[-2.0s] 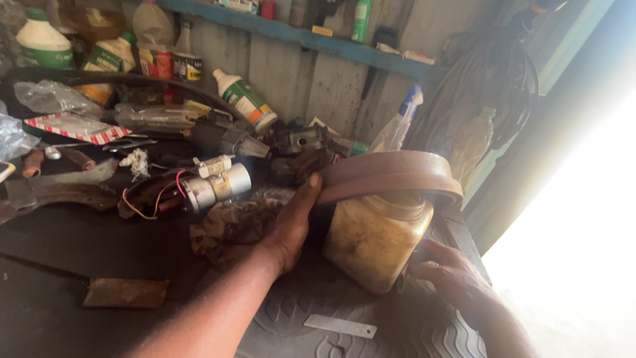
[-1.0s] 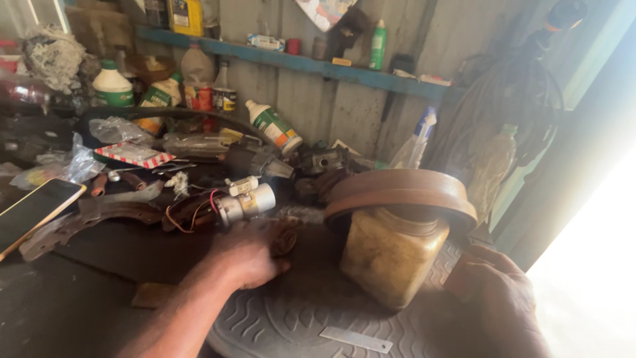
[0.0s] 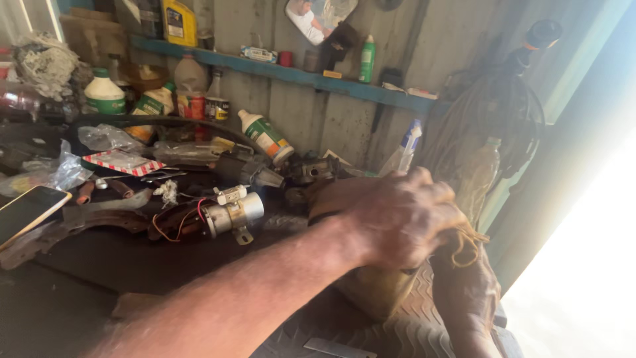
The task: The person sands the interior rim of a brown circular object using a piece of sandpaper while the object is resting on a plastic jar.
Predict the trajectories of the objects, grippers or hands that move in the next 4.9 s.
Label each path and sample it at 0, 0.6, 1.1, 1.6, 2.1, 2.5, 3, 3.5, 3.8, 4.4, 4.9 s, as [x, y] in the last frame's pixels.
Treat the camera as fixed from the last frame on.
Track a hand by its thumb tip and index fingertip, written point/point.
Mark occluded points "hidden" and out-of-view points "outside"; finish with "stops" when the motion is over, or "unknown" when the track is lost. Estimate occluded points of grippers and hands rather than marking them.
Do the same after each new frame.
dirty brown rag: [459, 237] [313, 219] [478, 237] [322, 210] [410, 151] [480, 232] [322, 193] [266, 239] stops
small piece of sandpaper: hidden hidden hidden hidden hidden hidden hidden [462, 258] [472, 255] [474, 242] [435, 221]
brown curved brake shoe: [363, 197] [395, 200] [375, 194] [397, 197] [410, 198] [404, 206] [395, 200] [391, 200] [392, 200] [388, 200] [384, 200]
left hand: [440, 236]/[463, 219] [306, 207]/[311, 190] [470, 237]/[483, 222] [313, 227]/[318, 202] [399, 148]/[413, 120] [461, 210]/[484, 210] [314, 201]/[318, 193] [324, 245]/[316, 187] [325, 247]/[317, 187] [328, 239]/[317, 186] [336, 240]/[319, 189]
right hand: [439, 253]/[451, 240] [442, 248]/[468, 235] [435, 260]/[441, 253] [445, 247]/[468, 238] [444, 250]/[472, 242] [435, 262]/[444, 246] [441, 249]/[466, 238] [445, 251]/[458, 253] [471, 254]/[463, 259] [482, 240]/[485, 222] [433, 225]/[436, 210]

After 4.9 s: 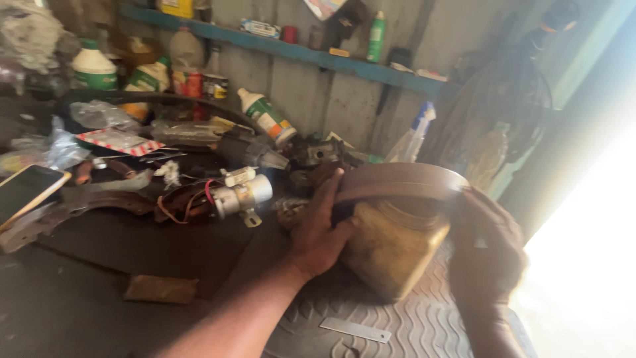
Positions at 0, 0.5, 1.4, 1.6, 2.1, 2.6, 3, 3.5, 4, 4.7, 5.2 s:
small piece of sandpaper: [461, 203] [466, 208] [464, 196] [428, 182] [421, 189] [417, 188] [426, 191] [432, 193] [429, 173] [422, 177] [419, 181]
brown curved brake shoe: [402, 182] [403, 181] [402, 176] [394, 173] [404, 182] [409, 178] [414, 179] [415, 180] [419, 165] [420, 170] [425, 172]
left hand: [355, 221]/[338, 169] [356, 218]/[335, 169] [373, 217]/[334, 166] [373, 214]/[336, 164] [386, 226]/[383, 173] [387, 229]/[389, 175] [391, 231]/[393, 172] [396, 231]/[395, 171] [405, 228]/[402, 165] [412, 235]/[401, 170] [406, 242]/[405, 171]
right hand: [459, 207]/[463, 193] [473, 211]/[471, 198] [468, 199]/[469, 188] [413, 219]/[428, 188] [401, 233]/[425, 194] [399, 234]/[420, 197] [402, 229]/[430, 198] [422, 222]/[434, 196] [420, 210]/[436, 177] [410, 214]/[428, 177] [415, 224]/[422, 193]

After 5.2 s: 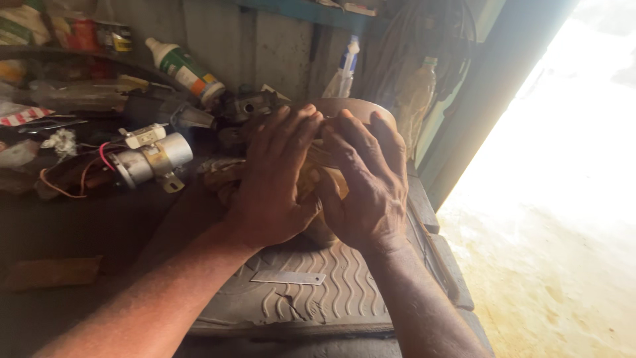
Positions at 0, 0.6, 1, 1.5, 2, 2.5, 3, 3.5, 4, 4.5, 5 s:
small piece of sandpaper: [333, 123] [360, 125] [364, 126] [377, 131] [381, 128] [380, 128] [376, 130] [363, 129] [373, 127] [379, 127] [393, 131]
left hand: [325, 191]/[314, 113] [333, 191]/[320, 114] [336, 191]/[318, 116] [337, 193]/[325, 120] [338, 191]/[325, 120] [342, 192]/[327, 121] [343, 193]/[331, 120] [341, 196]/[329, 121] [343, 194]/[328, 121] [343, 192]/[325, 121] [345, 194]/[331, 123]
right hand: [334, 172]/[335, 136] [361, 145]/[358, 123] [362, 146]/[363, 128] [374, 138]/[373, 124] [372, 131]/[375, 118] [376, 131]/[377, 120] [366, 136]/[364, 132] [368, 142]/[363, 130] [377, 138]/[375, 130] [379, 136]/[378, 125] [391, 143]/[389, 131]

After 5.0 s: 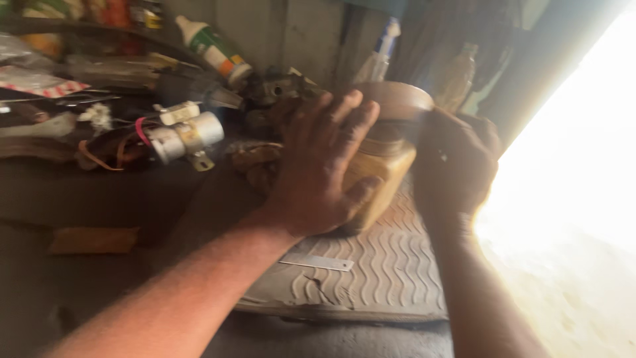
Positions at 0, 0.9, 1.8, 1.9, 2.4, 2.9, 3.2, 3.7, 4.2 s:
small piece of sandpaper: [431, 117] [436, 124] [426, 121] [429, 120] [423, 120] [412, 114] [421, 112] [418, 113] [396, 109]
brown curved brake shoe: [386, 99] [386, 99] [380, 97] [381, 97] [377, 98] [372, 96] [375, 96] [373, 97] [367, 98]
left hand: [378, 180]/[372, 104] [374, 180]/[369, 103] [372, 178]/[362, 101] [370, 180]/[361, 102] [369, 180]/[358, 101] [366, 180]/[355, 101] [367, 181]/[359, 103] [364, 179]/[354, 102] [363, 181]/[353, 101]
right hand: [428, 130]/[426, 118] [438, 127]/[435, 119] [431, 125]/[431, 115] [434, 120]/[432, 114] [423, 125]/[423, 118] [404, 119]/[404, 108] [417, 115]/[416, 108] [416, 114]/[413, 109] [395, 121]/[393, 106]

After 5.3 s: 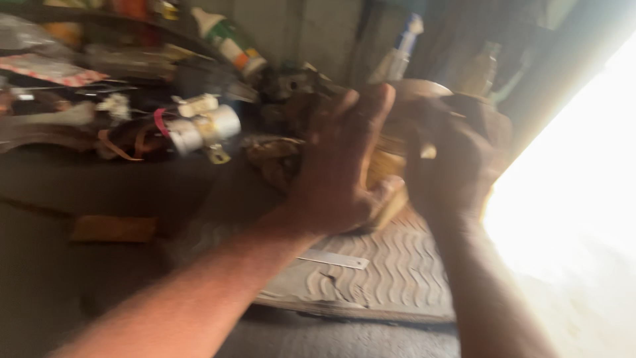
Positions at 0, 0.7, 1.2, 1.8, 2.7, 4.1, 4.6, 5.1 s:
small piece of sandpaper: [417, 109] [417, 111] [427, 114] [461, 129] [481, 163] [466, 130] [459, 125] [456, 121]
brown curved brake shoe: [402, 94] [408, 96] [415, 98] [413, 107] [414, 109] [409, 107] [410, 108] [404, 106]
left hand: [392, 182]/[385, 92] [396, 190]/[397, 102] [400, 192]/[403, 111] [401, 195]/[398, 113] stops
right hand: [412, 117]/[406, 106] [413, 135]/[411, 116] [426, 132]/[420, 114] [459, 144]/[466, 122] [498, 162]/[488, 152] [473, 129]/[473, 122] [475, 127]/[475, 121] [458, 120]/[464, 108]

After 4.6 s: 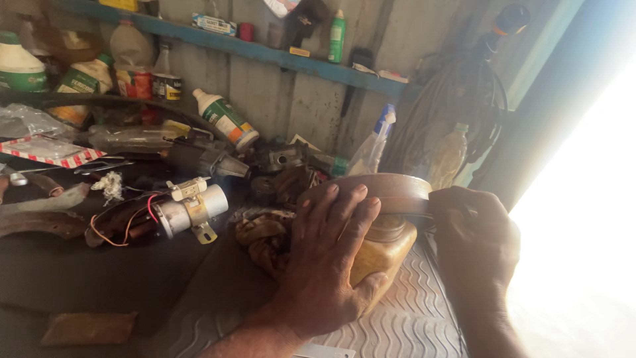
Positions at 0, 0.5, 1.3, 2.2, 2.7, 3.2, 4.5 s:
small piece of sandpaper: [433, 202] [430, 200] [408, 183] [437, 196] [427, 186] [398, 193] hidden
brown curved brake shoe: [384, 193] [378, 190] [365, 185] [384, 194] [380, 193] [377, 190] [346, 183]
left hand: [382, 275]/[374, 199] [379, 274]/[373, 201] [379, 277]/[372, 198] [385, 278]/[377, 196] [378, 276]/[371, 198] [373, 276]/[367, 193] [439, 241]/[441, 203]
right hand: [448, 205]/[448, 198] [431, 199]/[436, 187] [415, 186]/[412, 183] [437, 200]/[435, 192] [432, 198]/[431, 184] [392, 225]/[399, 190] [434, 228]/[444, 203]

